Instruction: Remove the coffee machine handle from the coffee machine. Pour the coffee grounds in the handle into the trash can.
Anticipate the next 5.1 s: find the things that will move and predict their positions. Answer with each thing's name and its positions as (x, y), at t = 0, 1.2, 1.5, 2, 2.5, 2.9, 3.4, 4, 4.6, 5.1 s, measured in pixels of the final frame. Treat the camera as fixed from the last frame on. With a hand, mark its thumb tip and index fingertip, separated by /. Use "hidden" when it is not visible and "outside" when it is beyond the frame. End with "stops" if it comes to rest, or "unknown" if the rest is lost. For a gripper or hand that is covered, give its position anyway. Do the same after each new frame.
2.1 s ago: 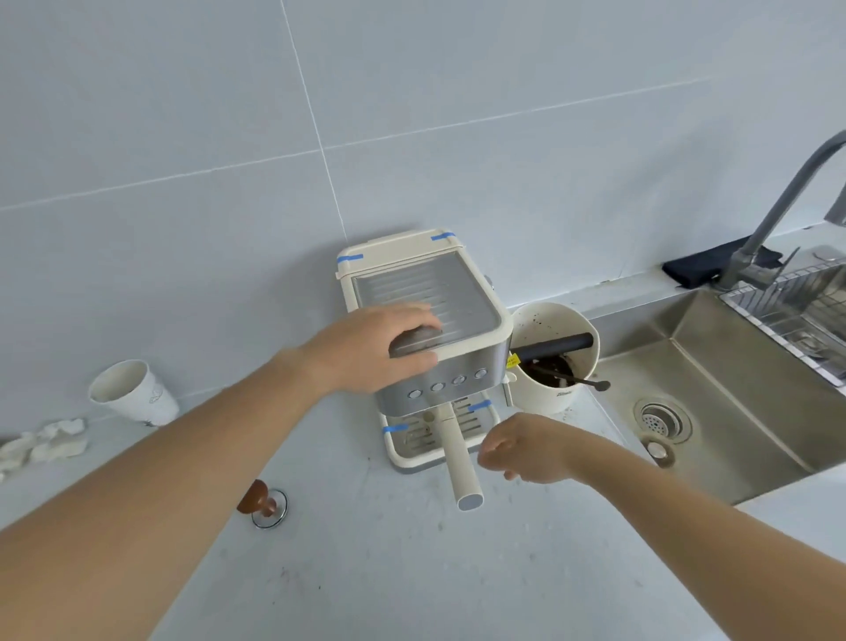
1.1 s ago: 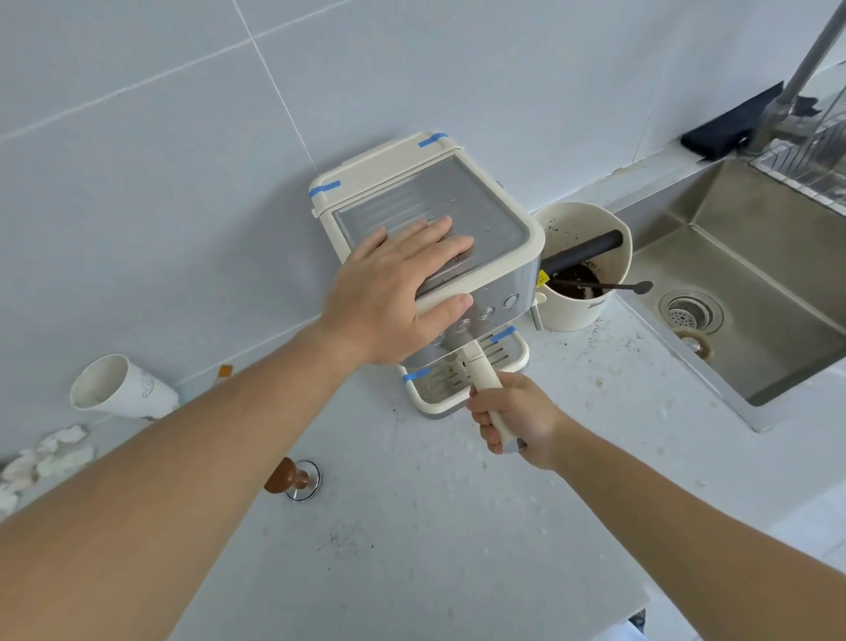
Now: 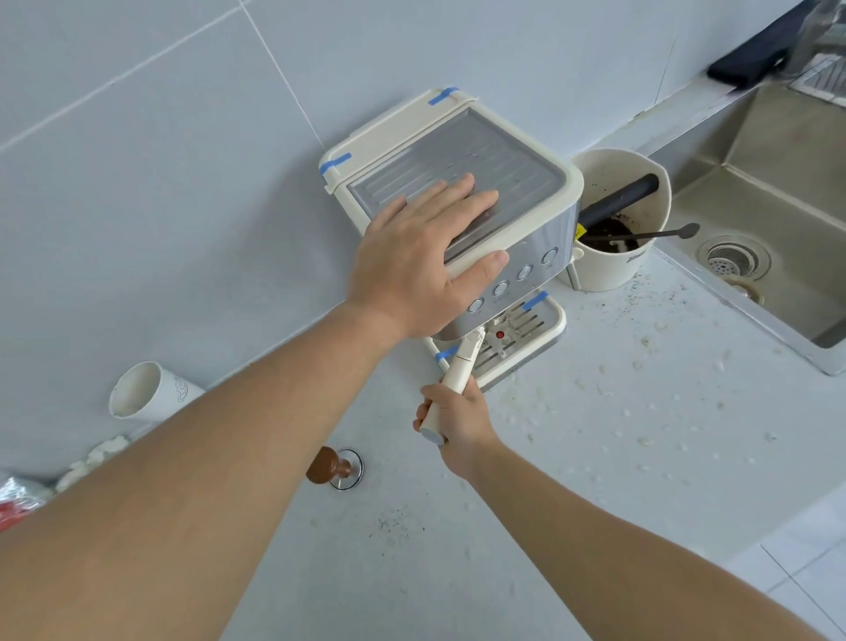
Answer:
portafilter with cream handle: (461, 365) (667, 397) (750, 327) (822, 197) (753, 159) (704, 146) (664, 166) (660, 171) (669, 157) (662, 170)
left hand: (496, 247)/(490, 190) (499, 245)/(487, 186) (514, 230)/(487, 180) (543, 162)/(498, 137) (555, 148)/(493, 134) (538, 159)/(493, 133) (545, 154)/(491, 135) (550, 152)/(492, 135) (544, 155)/(490, 134) (543, 155)/(492, 133)
right hand: (423, 397)/(436, 382) (657, 471)/(649, 443) (743, 398)/(705, 377) (803, 225)/(746, 240) (742, 178)/(726, 203) (707, 181)/(698, 185) (686, 195)/(671, 182) (681, 199)/(670, 186) (684, 189)/(674, 167) (680, 200)/(673, 179)

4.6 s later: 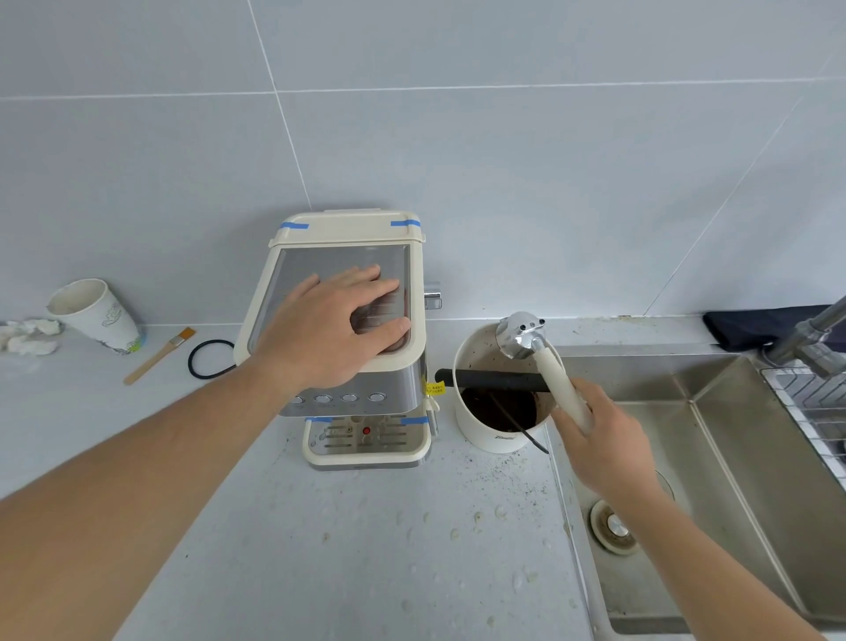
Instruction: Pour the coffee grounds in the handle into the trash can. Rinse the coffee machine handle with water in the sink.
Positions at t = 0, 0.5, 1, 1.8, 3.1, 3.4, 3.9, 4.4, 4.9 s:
portafilter with cream handle: (554, 374) (548, 380) (553, 383) (546, 460) outside outside outside outside outside
left hand: (403, 319)/(397, 276) (403, 319)/(398, 276) (403, 317)/(396, 278) (399, 320)/(394, 296) (690, 395)/(700, 411) (816, 419)/(816, 430) outside outside outside
right hand: (557, 407)/(566, 384) (554, 414)/(564, 392) (561, 422)/(566, 400) (548, 482)/(516, 464) outside/(843, 505) outside outside outside outside

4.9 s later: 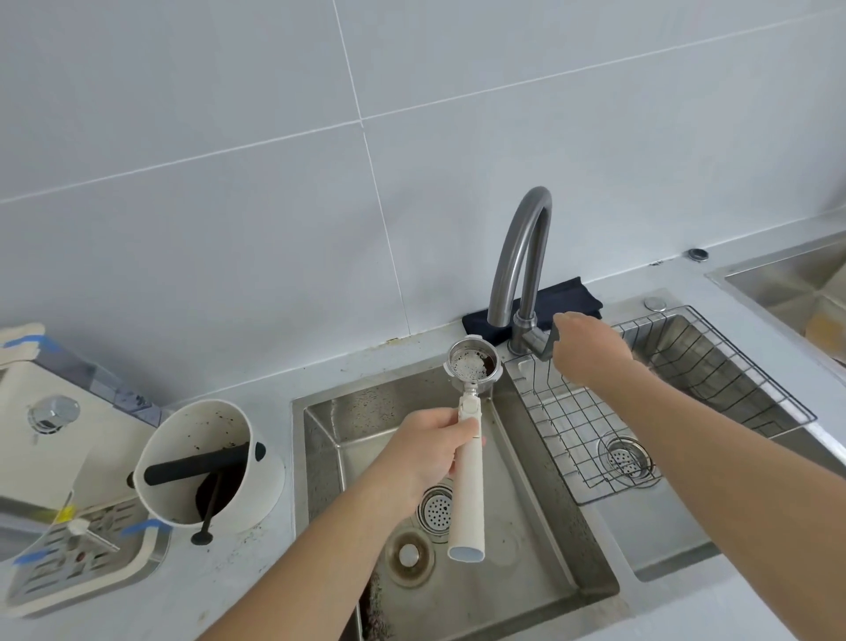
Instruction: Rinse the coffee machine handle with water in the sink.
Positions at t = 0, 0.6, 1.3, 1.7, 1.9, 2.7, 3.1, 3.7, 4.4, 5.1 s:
portafilter with cream handle: (469, 443) (472, 438) (465, 435) (465, 431) (464, 431) (490, 419) (478, 423) (461, 415) (505, 366) (492, 377)
left hand: (476, 426)/(486, 436) (480, 422)/(492, 428) (475, 421)/(486, 421) (474, 415)/(485, 421) (475, 417)/(484, 423) (492, 402)/(508, 409) (494, 404)/(498, 417) (469, 402)/(482, 398) (500, 347)/(518, 355) (500, 362)/(523, 365)
right hand: (571, 345)/(566, 345) (570, 334)/(570, 338) stops

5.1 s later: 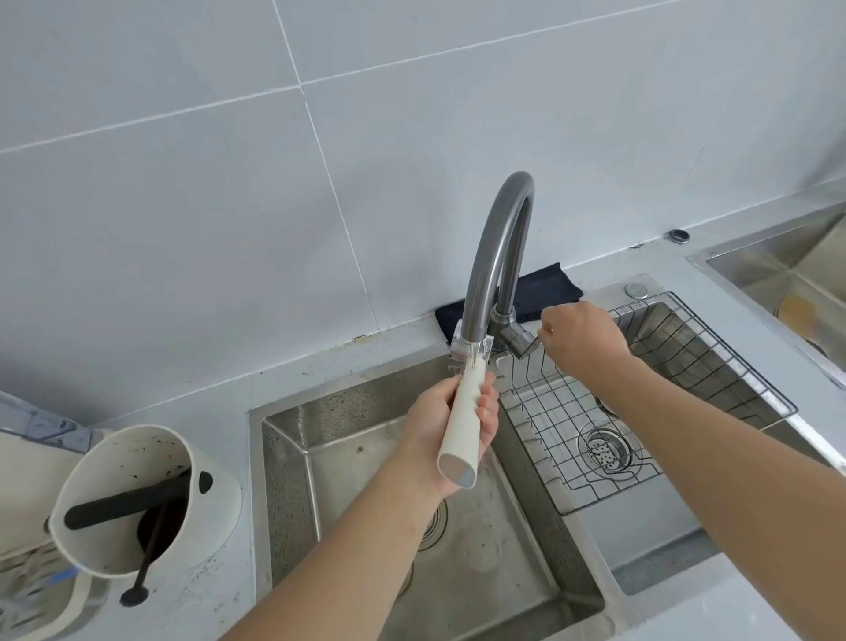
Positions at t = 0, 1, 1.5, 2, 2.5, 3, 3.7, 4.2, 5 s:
portafilter with cream handle: (469, 393) (423, 447) (434, 442) (458, 464) (421, 456) (436, 428) (466, 379) (455, 418) (428, 469)
left hand: (477, 376)/(503, 377) (441, 430)/(458, 421) (446, 422)/(466, 417) (475, 441)/(485, 451) (442, 441)/(459, 426) (442, 408)/(453, 407) (470, 366)/(477, 370) (471, 398)/(493, 406) (440, 451)/(454, 441)

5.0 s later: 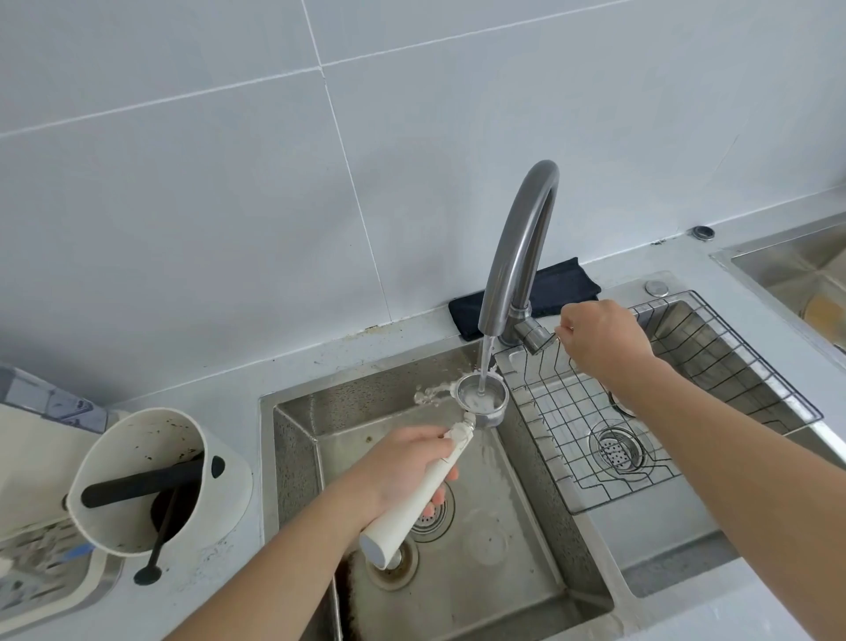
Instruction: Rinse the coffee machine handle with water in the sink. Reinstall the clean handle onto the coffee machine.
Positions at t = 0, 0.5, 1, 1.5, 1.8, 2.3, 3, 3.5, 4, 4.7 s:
portafilter with cream handle: (440, 463) (441, 439) (440, 453) (407, 463) (381, 445) (352, 430) (335, 448) (353, 493) (374, 517) (325, 618)
left hand: (452, 445)/(467, 436) (458, 428)/(473, 415) (451, 434)/(466, 427) (423, 449)/(441, 440) (400, 444)/(407, 411) (370, 434)/(374, 397) (355, 447)/(361, 409) (365, 472)/(373, 460) (383, 495)/(394, 482) (334, 592)/(351, 574)
right hand: (570, 326)/(576, 338) (569, 325)/(576, 337) (569, 323)/(577, 336) (568, 323)/(577, 336) (567, 320)/(576, 334) (556, 307)/(562, 321) (560, 310)/(560, 325) (555, 340)/(554, 324) (420, 532)/(408, 548) outside

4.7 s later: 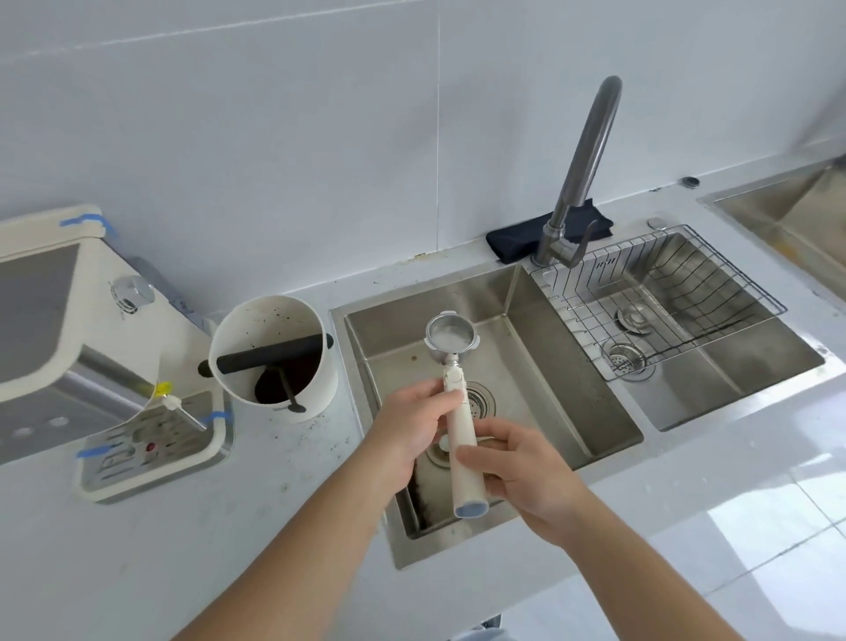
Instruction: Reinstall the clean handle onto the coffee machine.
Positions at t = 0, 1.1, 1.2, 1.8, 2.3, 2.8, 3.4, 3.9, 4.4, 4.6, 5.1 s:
portafilter with cream handle: (459, 410) (201, 567) (176, 571) (80, 584) (56, 521) (53, 491) (18, 487) (11, 477) outside outside (6, 487)
left hand: (462, 393)/(471, 385) (211, 549)/(218, 538) (184, 555)/(188, 544) outside/(2, 522) outside outside outside outside stops
right hand: (457, 455)/(447, 437) outside/(196, 608) outside/(172, 618) outside/(75, 613) (31, 585)/(44, 542) (20, 551)/(42, 501) outside/(6, 489) outside/(10, 472) outside outside outside

